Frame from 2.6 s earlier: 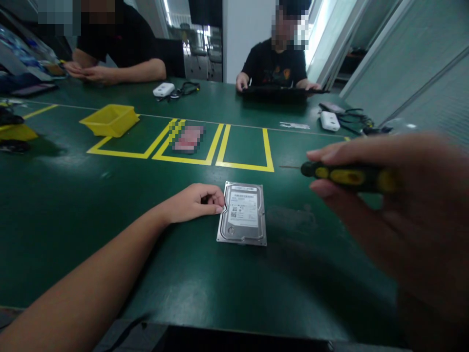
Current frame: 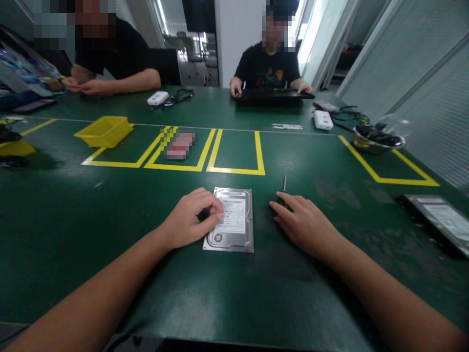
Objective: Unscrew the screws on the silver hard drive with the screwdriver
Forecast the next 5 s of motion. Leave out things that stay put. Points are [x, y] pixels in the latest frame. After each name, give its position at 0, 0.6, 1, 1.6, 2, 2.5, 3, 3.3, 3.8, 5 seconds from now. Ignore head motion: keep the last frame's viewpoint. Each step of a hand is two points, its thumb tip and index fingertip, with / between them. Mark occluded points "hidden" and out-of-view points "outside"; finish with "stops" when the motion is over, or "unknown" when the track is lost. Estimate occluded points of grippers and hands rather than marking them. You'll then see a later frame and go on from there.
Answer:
black and yellow screwdriver: [284, 194] [285, 195] [285, 195] [290, 193] [294, 194] [304, 207] [280, 193] [276, 194] [273, 195] [261, 193]
left hand: [221, 215]/[221, 216] [243, 222]/[244, 219] [253, 216]/[251, 216] [252, 214]/[251, 216] [246, 217]/[248, 220] [244, 225]/[248, 222] stops
right hand: [278, 216]/[271, 205] [279, 217]/[271, 206] [279, 218]/[271, 206] [284, 211]/[279, 201] [292, 212]/[285, 196] [350, 190]/[317, 190] [304, 161]/[286, 174] [293, 164]/[279, 176] [286, 167]/[276, 176] [257, 172]/[252, 170]

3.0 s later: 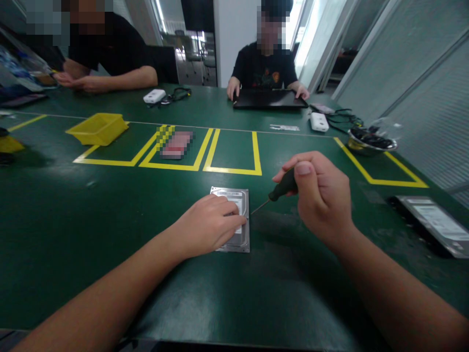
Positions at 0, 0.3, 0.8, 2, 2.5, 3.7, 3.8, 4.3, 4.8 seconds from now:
black and yellow screwdriver: [276, 193] [272, 194] [269, 194] [257, 192] stops
right hand: [300, 161]/[282, 174] [289, 164]/[276, 175] [282, 166]/[272, 176] [254, 172]/[248, 170] [257, 182]/[256, 171] [275, 178]/[251, 181] [269, 180]/[253, 184] [277, 178]/[249, 177] [275, 182]/[247, 177]

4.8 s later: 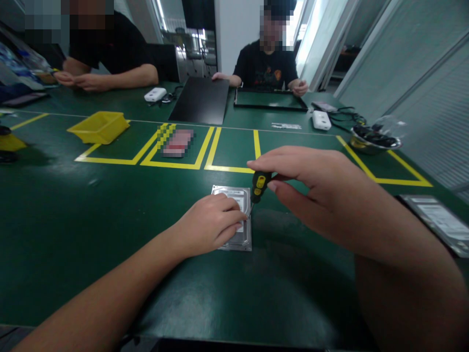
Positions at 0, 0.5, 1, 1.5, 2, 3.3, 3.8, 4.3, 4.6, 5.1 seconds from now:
black and yellow screwdriver: [257, 192] [234, 196] [240, 191] [254, 191] [255, 195] [257, 189] [260, 194] [258, 194] [258, 193] [287, 175]
left hand: [240, 225]/[246, 220] [240, 224]/[241, 221] [241, 223]/[243, 220] [240, 223]/[244, 219] [240, 222]/[244, 220] [219, 194]/[221, 191] [217, 191]/[217, 186] stops
right hand: [279, 180]/[250, 175] [250, 206]/[211, 176] [249, 190]/[219, 169] [255, 178]/[243, 170] [256, 179]/[251, 179] [255, 187]/[248, 172] [247, 184]/[264, 181] [252, 175]/[255, 175] [252, 184]/[248, 170] [291, 173]/[285, 139]

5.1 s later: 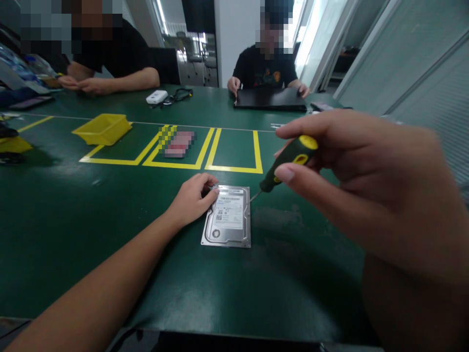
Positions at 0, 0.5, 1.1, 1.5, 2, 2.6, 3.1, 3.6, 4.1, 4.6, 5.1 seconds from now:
black and yellow screwdriver: [280, 170] [288, 172] [286, 194] [285, 200] [281, 197] [281, 194] [279, 192] stops
silver hard drive: [228, 215] [228, 215] [228, 215] [228, 215] [228, 215] [228, 215] [228, 214] [234, 213] [236, 213] [238, 213] [241, 213]
left hand: [217, 190]/[217, 185] [217, 190]/[217, 185] [219, 190]/[220, 185] [219, 190]/[220, 186] [219, 190]/[220, 185] [205, 215]/[218, 179] [208, 222]/[218, 178] [214, 218]/[222, 179] [216, 219]/[223, 180] [219, 218]/[224, 177] [221, 218]/[226, 179]
right hand: [283, 168]/[278, 137] [287, 175]/[287, 149] [292, 215]/[272, 206] [290, 215]/[274, 207] [283, 213]/[272, 203] [279, 212]/[277, 204] [274, 211]/[270, 199] [273, 211]/[270, 197] [275, 210]/[271, 196] [281, 206]/[277, 194] [281, 208]/[277, 193]

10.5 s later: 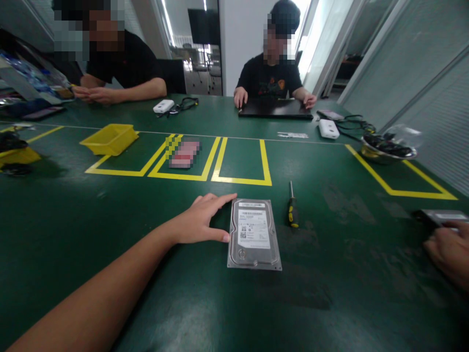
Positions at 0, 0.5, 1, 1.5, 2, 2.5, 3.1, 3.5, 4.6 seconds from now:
left hand: [234, 240]/[236, 195] [233, 239]/[236, 195] [233, 240]/[236, 195] [232, 240]/[236, 196] [233, 240]/[236, 196] [232, 240]/[237, 196] [232, 241]/[237, 197] [233, 240]/[238, 197] [236, 226]/[236, 225]

